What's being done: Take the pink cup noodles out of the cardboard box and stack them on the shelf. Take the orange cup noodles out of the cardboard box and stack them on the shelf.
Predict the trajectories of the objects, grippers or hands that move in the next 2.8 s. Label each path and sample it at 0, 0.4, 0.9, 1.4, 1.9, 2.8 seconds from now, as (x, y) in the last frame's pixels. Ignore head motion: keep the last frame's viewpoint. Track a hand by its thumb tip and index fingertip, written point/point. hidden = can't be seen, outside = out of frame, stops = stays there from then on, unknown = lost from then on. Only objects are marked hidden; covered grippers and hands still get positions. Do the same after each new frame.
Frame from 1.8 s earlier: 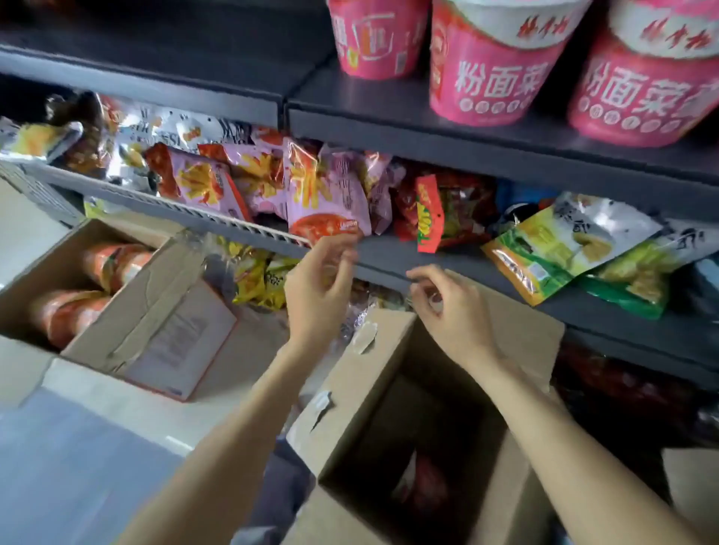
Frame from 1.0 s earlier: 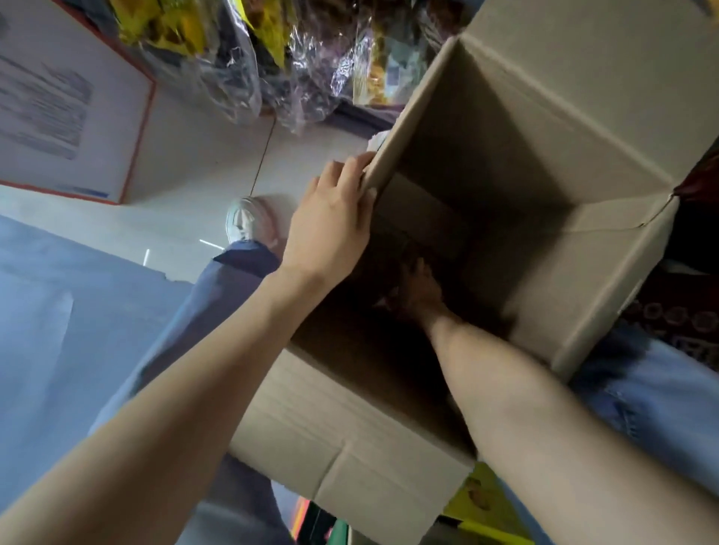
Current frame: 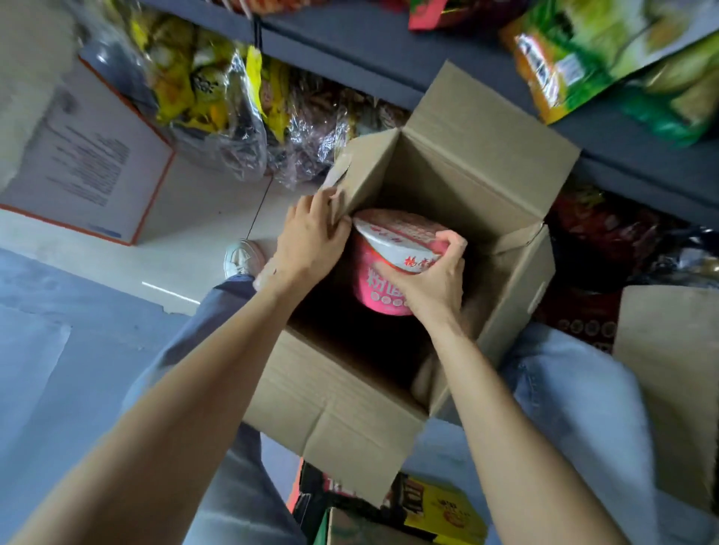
pink cup noodles: (395, 261) (468, 249) hidden hidden hidden hidden
left hand: (344, 216)/(333, 192) (406, 311)/(354, 127) unknown
right hand: (377, 266)/(434, 236) (425, 239)/(594, 66) unknown

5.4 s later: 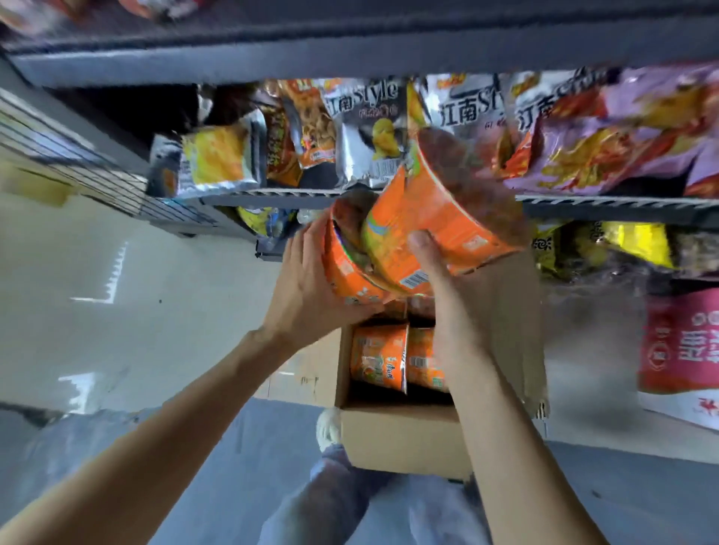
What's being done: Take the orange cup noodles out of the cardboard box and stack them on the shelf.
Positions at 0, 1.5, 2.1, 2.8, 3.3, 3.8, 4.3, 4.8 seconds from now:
orange cup noodles: (357, 256) outside outside outside stops
orange cup noodles: (440, 214) outside outside hidden hidden hidden outside outside
orange cup noodles: (380, 356) (380, 356) (380, 356) (380, 356) (380, 356) (398, 349) (395, 258) (359, 150)
orange cup noodles: (427, 360) (427, 360) (427, 360) (427, 360) (437, 359) (420, 312) (424, 233) (283, 42)
left hand: (391, 299)/(332, 211) outside outside (394, 262)/(407, 242) (395, 295)/(398, 277) (402, 368)/(416, 307) (399, 276)/(393, 192) (391, 161)/outside
right hand: (405, 231)/(467, 217) outside outside (437, 293)/(435, 280) (439, 338)/(440, 318) (431, 325)/(450, 262) (530, 199)/(430, 189) (431, 91)/outside

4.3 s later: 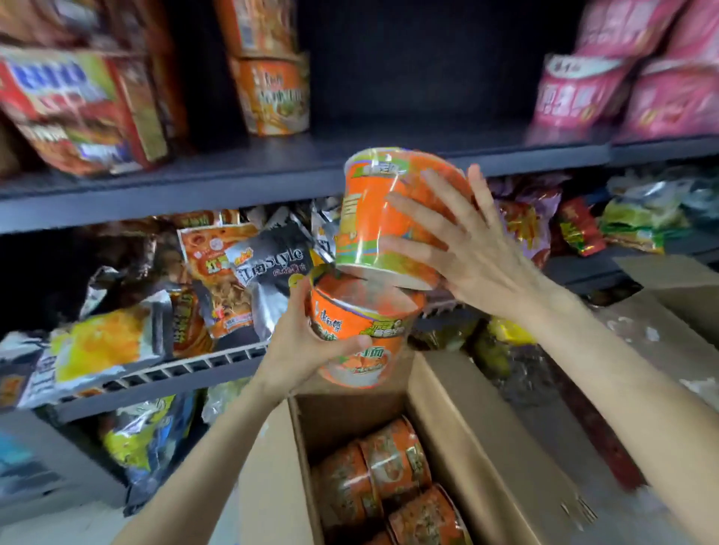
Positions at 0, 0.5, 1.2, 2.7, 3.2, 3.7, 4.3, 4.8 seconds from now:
orange cup noodles: (359, 331) (330, 164) (386, 82) hidden hidden hidden hidden hidden
orange cup noodles: (399, 219) outside outside hidden hidden hidden hidden hidden
orange cup noodles: (344, 490) (344, 490) (344, 490) (344, 490) (339, 477) (332, 404) (246, 416) (254, 395)
orange cup noodles: (393, 458) (393, 458) (393, 458) (393, 458) (393, 458) (393, 458) (375, 467) (373, 431)
left hand: (371, 346)/(334, 283) (357, 165)/(281, 104) (394, 65)/(359, 63) (318, 413)/(307, 377) (311, 410)/(304, 378) (344, 424)/(320, 349) (281, 433)/(223, 379) (281, 415)/(218, 354)
right hand: (446, 241)/(380, 225) (394, 55)/(458, 1) (388, 59)/outside (372, 431)/(357, 401) (362, 504)/(329, 435) (373, 398)/(336, 369) (352, 466)/(379, 431) (370, 469)/(378, 387)

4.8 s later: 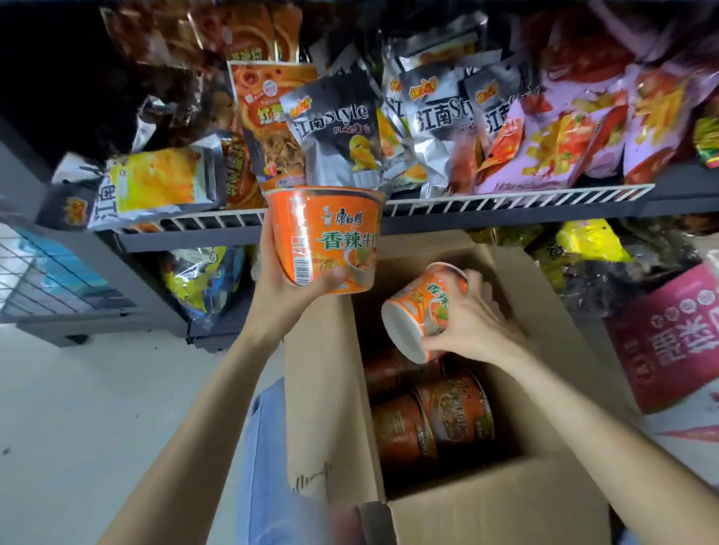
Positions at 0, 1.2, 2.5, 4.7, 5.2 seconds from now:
orange cup noodles: (327, 238) outside outside stops
orange cup noodles: (425, 312) outside outside stops
orange cup noodles: (455, 409) hidden hidden (589, 275) (669, 52)
orange cup noodles: (399, 433) hidden hidden (440, 364) (479, 230)
left hand: (344, 273)/(278, 206) outside (525, 59)/(526, 57) (437, 395)/(459, 335) unknown
right hand: (416, 345)/(435, 274) outside (595, 40)/(597, 11) (536, 286)/(618, 235) unknown

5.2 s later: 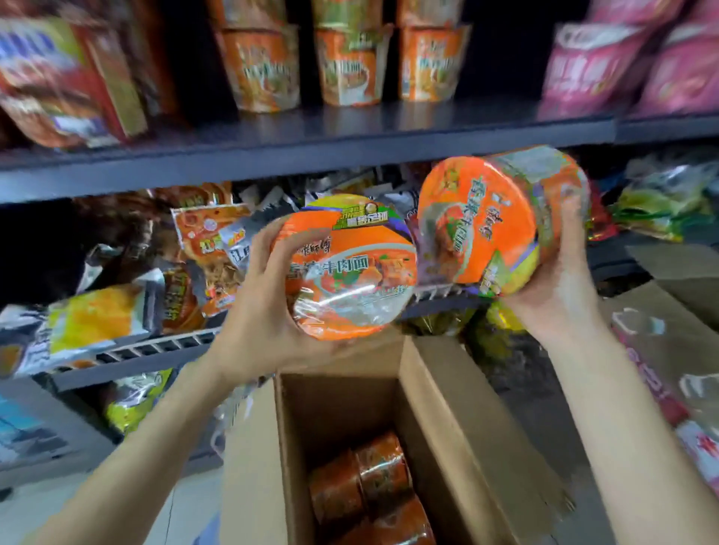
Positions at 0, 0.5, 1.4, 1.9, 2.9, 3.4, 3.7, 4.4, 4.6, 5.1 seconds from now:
orange cup noodles: (460, 211) (464, 29) (429, 61) (431, 66) hidden hidden hidden hidden (424, 54) (424, 54)
orange cup noodles: (376, 316) (338, 28) outside outside hidden hidden hidden hidden hidden outside
orange cup noodles: (336, 490) (336, 490) (336, 490) (336, 490) (336, 490) (332, 476) (333, 469) (326, 347) (310, 236) (300, 36)

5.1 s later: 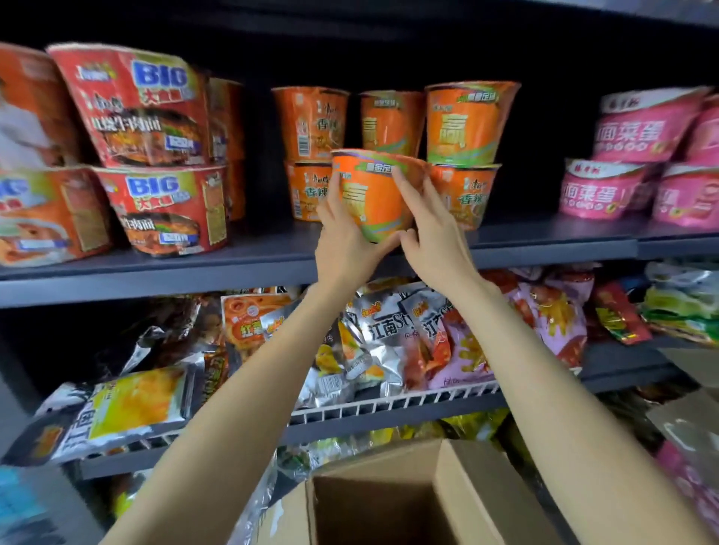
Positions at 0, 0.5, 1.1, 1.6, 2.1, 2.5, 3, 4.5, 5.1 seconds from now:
orange cup noodles: outside outside outside outside (401, 469) (405, 251) (378, 118) hidden hidden
left hand: (405, 228)/(335, 173) (343, 273)/(347, 258) (324, 481)/(323, 469) (318, 487)/(323, 477) (357, 425)/(362, 423) (432, 317)/(350, 225) (400, 139)/(328, 95) outside outside
right hand: (407, 223)/(398, 162) (418, 290)/(411, 270) outside outside (415, 533)/(389, 425) (445, 293)/(445, 239) (398, 173)/(406, 104) (503, 507)/(498, 481) (497, 520)/(491, 490)

